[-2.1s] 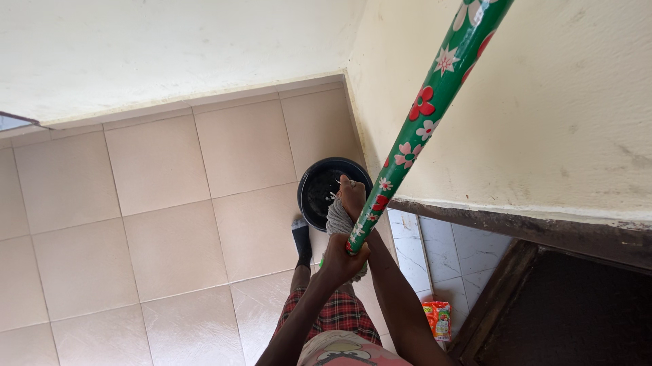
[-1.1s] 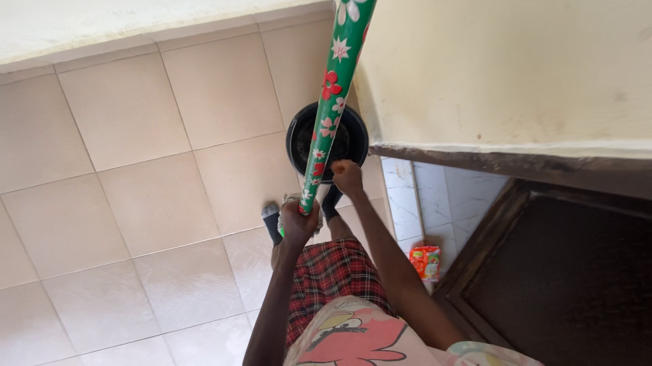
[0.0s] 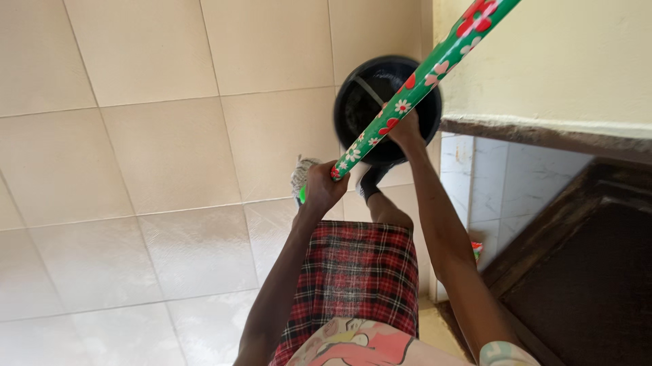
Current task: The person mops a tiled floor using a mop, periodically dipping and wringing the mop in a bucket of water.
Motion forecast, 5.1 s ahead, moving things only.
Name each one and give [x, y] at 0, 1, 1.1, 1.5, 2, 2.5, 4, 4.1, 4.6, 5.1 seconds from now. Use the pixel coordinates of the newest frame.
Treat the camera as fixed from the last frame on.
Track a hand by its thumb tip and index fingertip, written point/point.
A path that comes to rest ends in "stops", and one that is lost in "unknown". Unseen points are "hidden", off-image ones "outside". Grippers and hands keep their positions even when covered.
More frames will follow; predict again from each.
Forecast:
string mop with green floral handle: [356, 154] [241, 170] [247, 172] [314, 219] [375, 306] [553, 198] [465, 23] [468, 26] [465, 12] [464, 14]
black plastic bucket: [386, 111] [216, 154] [215, 152] stops
left hand: [347, 173]/[340, 177] [229, 190]/[226, 190] [232, 197]/[229, 195] [299, 243]/[295, 232] [359, 258]/[350, 253] [442, 168]/[446, 162] [428, 57]/[432, 45] [429, 57]/[432, 46] [428, 49]/[434, 36] [431, 48]/[434, 37]
right hand: [376, 118]/[383, 120] [204, 155]/[212, 159] [188, 148]/[206, 152] [337, 115]/[281, 176] unknown

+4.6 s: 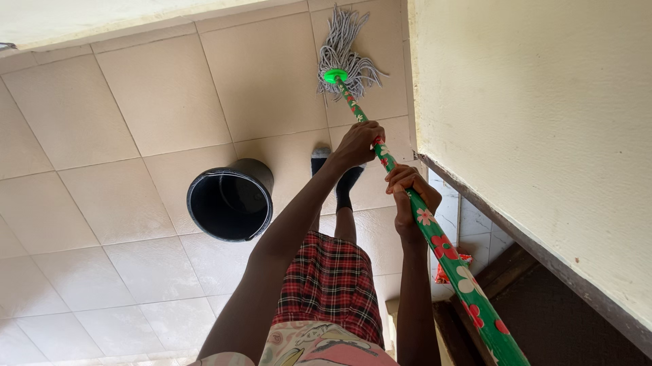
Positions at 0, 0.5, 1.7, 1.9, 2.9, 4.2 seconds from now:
string mop with green floral handle: [384, 156] [384, 156] [379, 217] [402, 214] [352, 276] [380, 243]
left hand: [376, 151]/[379, 144] [378, 151]/[379, 145] [379, 192]/[370, 193] [399, 182]/[392, 183] [350, 234]/[341, 234] [383, 178]/[381, 153]
right hand: [397, 189]/[394, 194] [396, 190]/[393, 196] [441, 348]/[447, 346] [442, 355]/[463, 358] outside outside

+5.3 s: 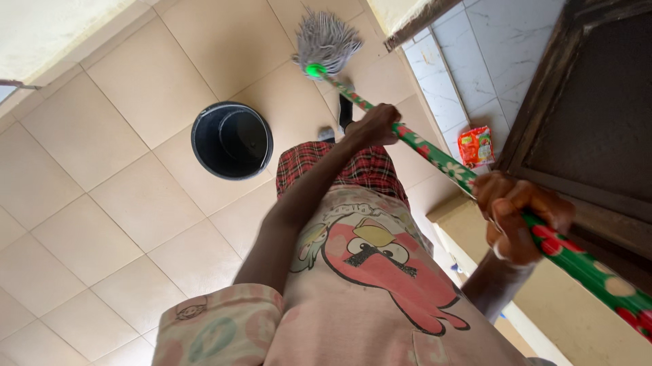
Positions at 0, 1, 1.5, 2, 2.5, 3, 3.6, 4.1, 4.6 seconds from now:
string mop with green floral handle: [401, 132] [427, 178] [421, 206] [384, 200] [442, 207] [471, 248] [433, 239] [388, 281] [417, 259]
left hand: [394, 136]/[389, 131] [424, 156]/[415, 153] [407, 181]/[399, 184] [373, 176]/[362, 171] [429, 176]/[420, 175] [450, 219]/[448, 217] [420, 209]/[412, 209] [381, 248]/[370, 242] [403, 238]/[415, 227]
right hand: [488, 208]/[498, 223] [445, 274]/[458, 291] [500, 310]/[504, 317] [435, 293]/[454, 305] [478, 320]/[489, 332] [515, 358]/outside [463, 352]/outside outside [403, 327]/[401, 337]

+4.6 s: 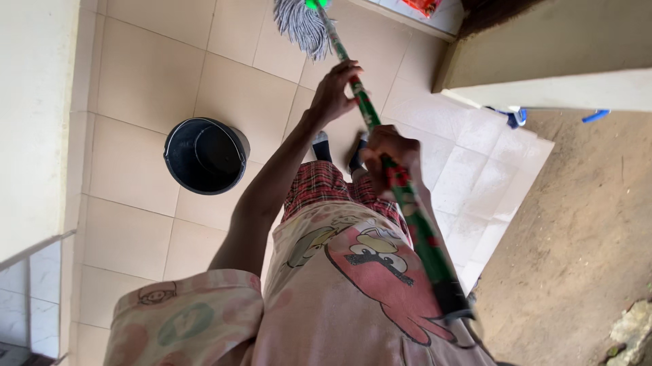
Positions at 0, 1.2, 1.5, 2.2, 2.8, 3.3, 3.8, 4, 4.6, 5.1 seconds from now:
string mop with green floral handle: [360, 91] [511, 144] [512, 168] [438, 157] [456, 196] [403, 124] [427, 160] [421, 131] [382, 107] [370, 55]
left hand: [358, 98]/[356, 76] [487, 129]/[490, 125] [489, 159]/[479, 153] [412, 151]/[410, 147] [417, 191]/[417, 184] [390, 108]/[382, 106] [400, 157]/[401, 150] [406, 125]/[406, 121] [369, 103]/[366, 105] [369, 80]/[369, 71]
right hand: [369, 150]/[376, 162] [543, 188]/[554, 205] [582, 221]/[580, 232] [518, 217]/[524, 233] [556, 288]/[563, 300] [433, 186]/[441, 198] [507, 231]/[517, 240] [476, 201]/[489, 210] [452, 154]/[468, 154] [412, 69]/[427, 76]

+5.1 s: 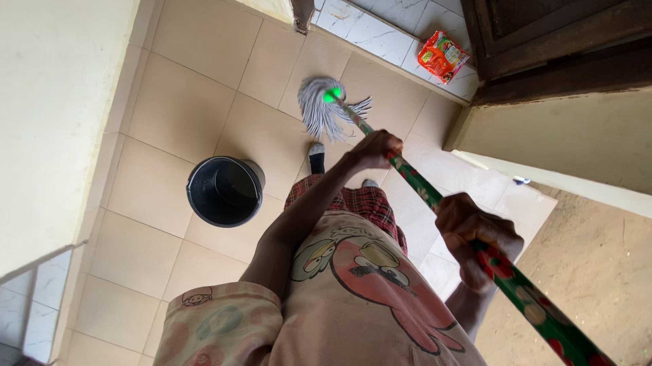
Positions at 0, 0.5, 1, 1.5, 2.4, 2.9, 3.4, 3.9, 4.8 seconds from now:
string mop with green floral handle: [399, 165] [317, 107] [289, 137] [364, 175] [462, 313] [493, 300] [488, 276] [506, 235] [510, 352]
left hand: [393, 163]/[394, 157] [333, 104]/[323, 105] [303, 142]/[293, 138] [368, 168]/[362, 163] [449, 279]/[440, 274] [473, 278]/[471, 272] [455, 256]/[455, 248] [481, 214]/[474, 208] [464, 305]/[467, 302]
right hand: [439, 233]/[450, 237] [317, 167]/[337, 172] [307, 181]/[331, 189] [377, 247]/[386, 265] outside [506, 364]/outside outside [549, 315]/[535, 325] outside

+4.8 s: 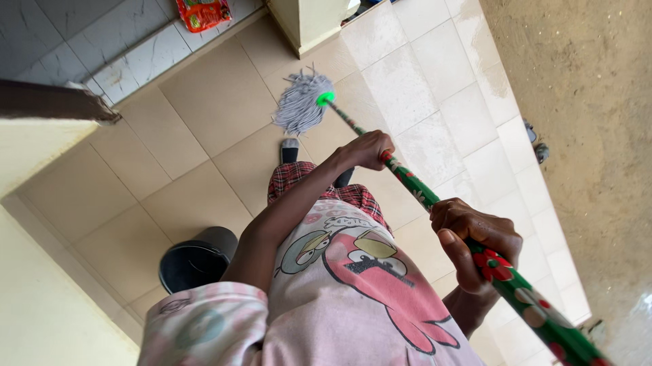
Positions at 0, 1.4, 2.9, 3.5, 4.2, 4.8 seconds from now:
string mop with green floral handle: [393, 165] [401, 192] [473, 205] [526, 268] [414, 233] [432, 307]
left hand: [379, 158]/[375, 155] [401, 165]/[391, 163] [446, 171]/[439, 173] [492, 233]/[483, 233] [392, 192]/[384, 198] [410, 271]/[405, 265]
right hand: [445, 233]/[456, 252] [407, 274]/[418, 285] [533, 296]/[544, 301] outside [476, 331]/[496, 327] outside

